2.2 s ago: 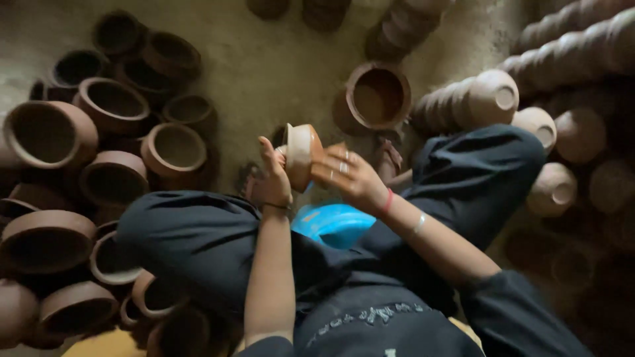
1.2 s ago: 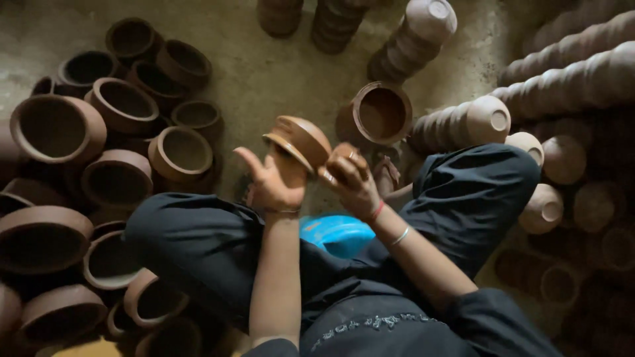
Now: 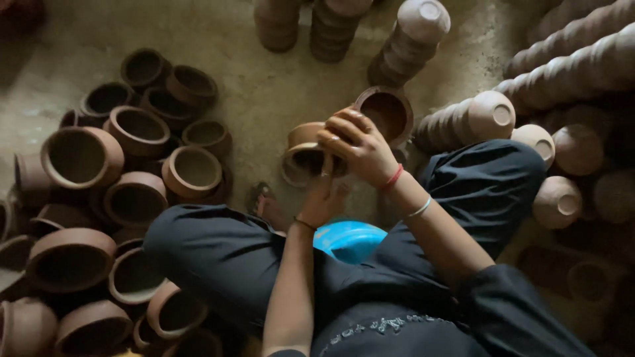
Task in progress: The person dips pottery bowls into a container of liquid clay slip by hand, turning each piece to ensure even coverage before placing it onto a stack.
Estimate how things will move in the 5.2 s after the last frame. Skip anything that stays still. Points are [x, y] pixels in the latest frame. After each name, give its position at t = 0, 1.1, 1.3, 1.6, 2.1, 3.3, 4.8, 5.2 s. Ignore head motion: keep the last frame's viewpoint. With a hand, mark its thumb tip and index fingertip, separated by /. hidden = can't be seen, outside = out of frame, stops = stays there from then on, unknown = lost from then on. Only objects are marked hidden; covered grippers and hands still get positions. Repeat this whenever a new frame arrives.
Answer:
small clay bowl: [310, 153] [299, 156] [301, 160] stops
slip-soaked sponge: [342, 129] [358, 156] [365, 151] [370, 153] [362, 175] [317, 195] hidden [341, 194]
left hand: [340, 179]/[328, 145] [276, 146]/[290, 143] [284, 143]/[299, 143] [290, 141]/[293, 143] [294, 119]/[285, 124] [280, 113]/[259, 99] [287, 117]/[269, 109] [289, 121]/[272, 112]
right hand: [342, 154]/[327, 138] [360, 165]/[354, 140] [367, 152]/[370, 134] [374, 152]/[376, 131] [363, 170]/[360, 160] [324, 196]/[309, 195] [293, 152]/[287, 150] [356, 199]/[336, 199]

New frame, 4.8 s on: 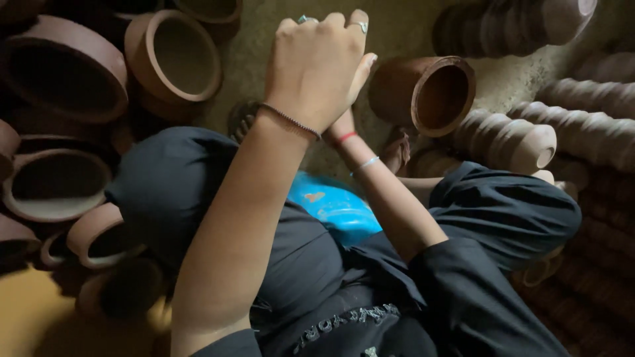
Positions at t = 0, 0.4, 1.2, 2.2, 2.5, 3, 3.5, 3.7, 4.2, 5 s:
small clay bowl: [336, 117] [336, 117] [336, 117] outside [54, 257] [66, 173] [45, 186] [44, 193] stops
slip-soaked sponge: hidden [347, 158] [565, 89] [510, 92] [504, 80] [487, 92] [490, 84] [485, 88] [489, 70] [490, 77]
left hand: [369, 56]/[349, 28] [365, 61]/[348, 34] [349, 110]/[320, 96] outside outside/[7, 240] [9, 218]/[51, 163] outside/[10, 178] outside/[42, 313] outside outside
right hand: [316, 85]/[305, 77] [360, 170]/[339, 161] [564, 99]/[602, 66] [529, 92]/[553, 59] [513, 89]/[538, 56] [497, 91]/[513, 61] [498, 88]/[519, 54] [493, 89]/[511, 59] [500, 76]/[518, 53] [504, 81]/[526, 53]

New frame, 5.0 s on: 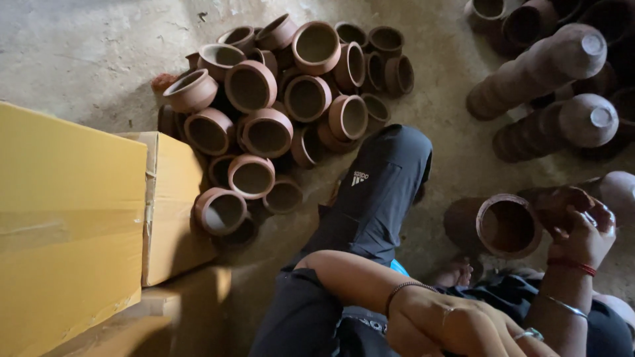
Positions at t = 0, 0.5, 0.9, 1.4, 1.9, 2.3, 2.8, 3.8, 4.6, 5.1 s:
slip-soaked sponge: [561, 208] [557, 208] [555, 213] [549, 213] [528, 228] [495, 227] [501, 231] [543, 225] outside outside
left hand: outside [432, 353]/outside [433, 356]/outside outside [498, 212]/[502, 206] [439, 157]/[443, 150] [444, 151]/[448, 147] [440, 157]/[442, 154] [539, 91]/[518, 67] [537, 66]/[501, 54]
right hand: [571, 214]/[590, 199] [568, 215]/[587, 202] [566, 216]/[583, 204] [561, 215]/[575, 202] [533, 218]/[539, 216] [488, 235]/[494, 230] [500, 231]/[506, 229] [527, 224]/[538, 221] outside outside

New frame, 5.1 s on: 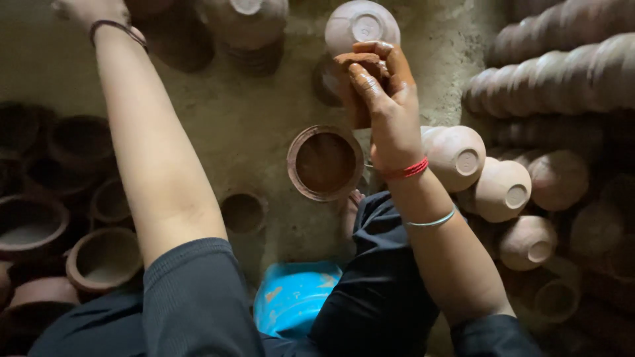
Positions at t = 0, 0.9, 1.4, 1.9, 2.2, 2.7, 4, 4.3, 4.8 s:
slip-soaked sponge: [357, 84] [327, 115] [241, 264] [226, 278] [226, 289] [267, 225] [266, 231] [229, 281] [243, 269]
small clay bowl: hidden [116, 308] [199, 290] [184, 308] [197, 303] [209, 295] [224, 278] [215, 276] [222, 269]
left hand: outside/[100, 0] [177, 210]/[184, 211] [183, 237]/[202, 219] [174, 264]/[198, 250] [177, 261]/[201, 244] [167, 274]/[215, 244] [188, 271]/[219, 247] [173, 248]/[220, 234] [181, 249]/[236, 241]
right hand: [357, 68]/[359, 48] [319, 101]/[317, 85] [241, 268]/[227, 253] [244, 281]/[219, 282] [236, 288]/[212, 290] [270, 233]/[251, 218] [266, 239]/[252, 221] [245, 274]/[223, 275] [260, 272]/[235, 271]

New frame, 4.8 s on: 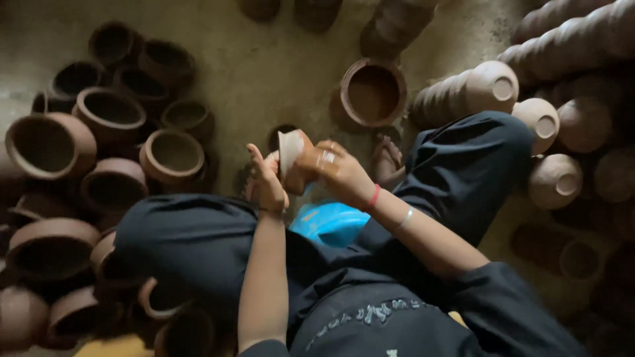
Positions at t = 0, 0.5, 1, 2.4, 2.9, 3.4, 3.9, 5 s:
slip-soaked sponge: [313, 164] [313, 161] [334, 157] [319, 127] [354, 139] [375, 122] [370, 134] hidden
small clay bowl: [295, 161] [288, 140] [286, 143] [299, 145] [294, 143] [291, 144] [304, 142] hidden
left hand: [251, 150]/[298, 154] [271, 151]/[280, 143] [252, 163]/[287, 130] [316, 175]/[317, 138] [250, 148]/[275, 135] [272, 131]/[293, 131] [298, 105]/[304, 109] [197, 94]/[195, 96]
right hand: [326, 171]/[307, 162] [314, 178]/[296, 166] [328, 173]/[313, 163] [320, 145]/[303, 129] [353, 144]/[348, 125] [376, 125]/[381, 102] [376, 131]/[375, 112] [303, 186]/[293, 181]

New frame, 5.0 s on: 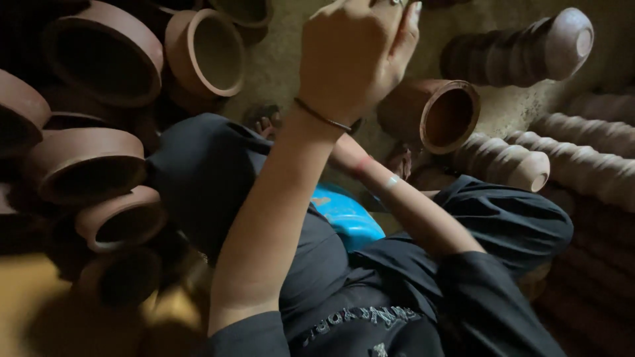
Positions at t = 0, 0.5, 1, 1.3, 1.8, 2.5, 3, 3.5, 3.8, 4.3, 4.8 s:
slip-soaked sponge: hidden hidden [344, 152] [355, 147] [377, 138] [554, 110] [531, 106] [514, 115] [490, 93] [470, 81] [455, 105]
small clay bowl: hidden hidden hidden hidden hidden [327, 81] [395, 87] outside [136, 337] [210, 247] [204, 226]
left hand: [419, 3]/[403, 0] [422, 8]/[409, 2] [422, 10]/[408, 6] [425, 9]/[413, 10] [407, 45]/[397, 31] [362, 120]/[342, 103] [406, 53]/[384, 52] outside outside/[116, 341] [183, 261]/[187, 248] [171, 234]/[181, 221]
right hand: [324, 150]/[315, 139] [334, 116]/[329, 104] [344, 151]/[336, 142] [316, 103]/[311, 92] [374, 144]/[367, 139] [547, 112]/[549, 92] [540, 103]/[540, 89] [512, 107]/[507, 104] [498, 95]/[485, 95] [465, 80]/[465, 76] [456, 94]/[450, 83]

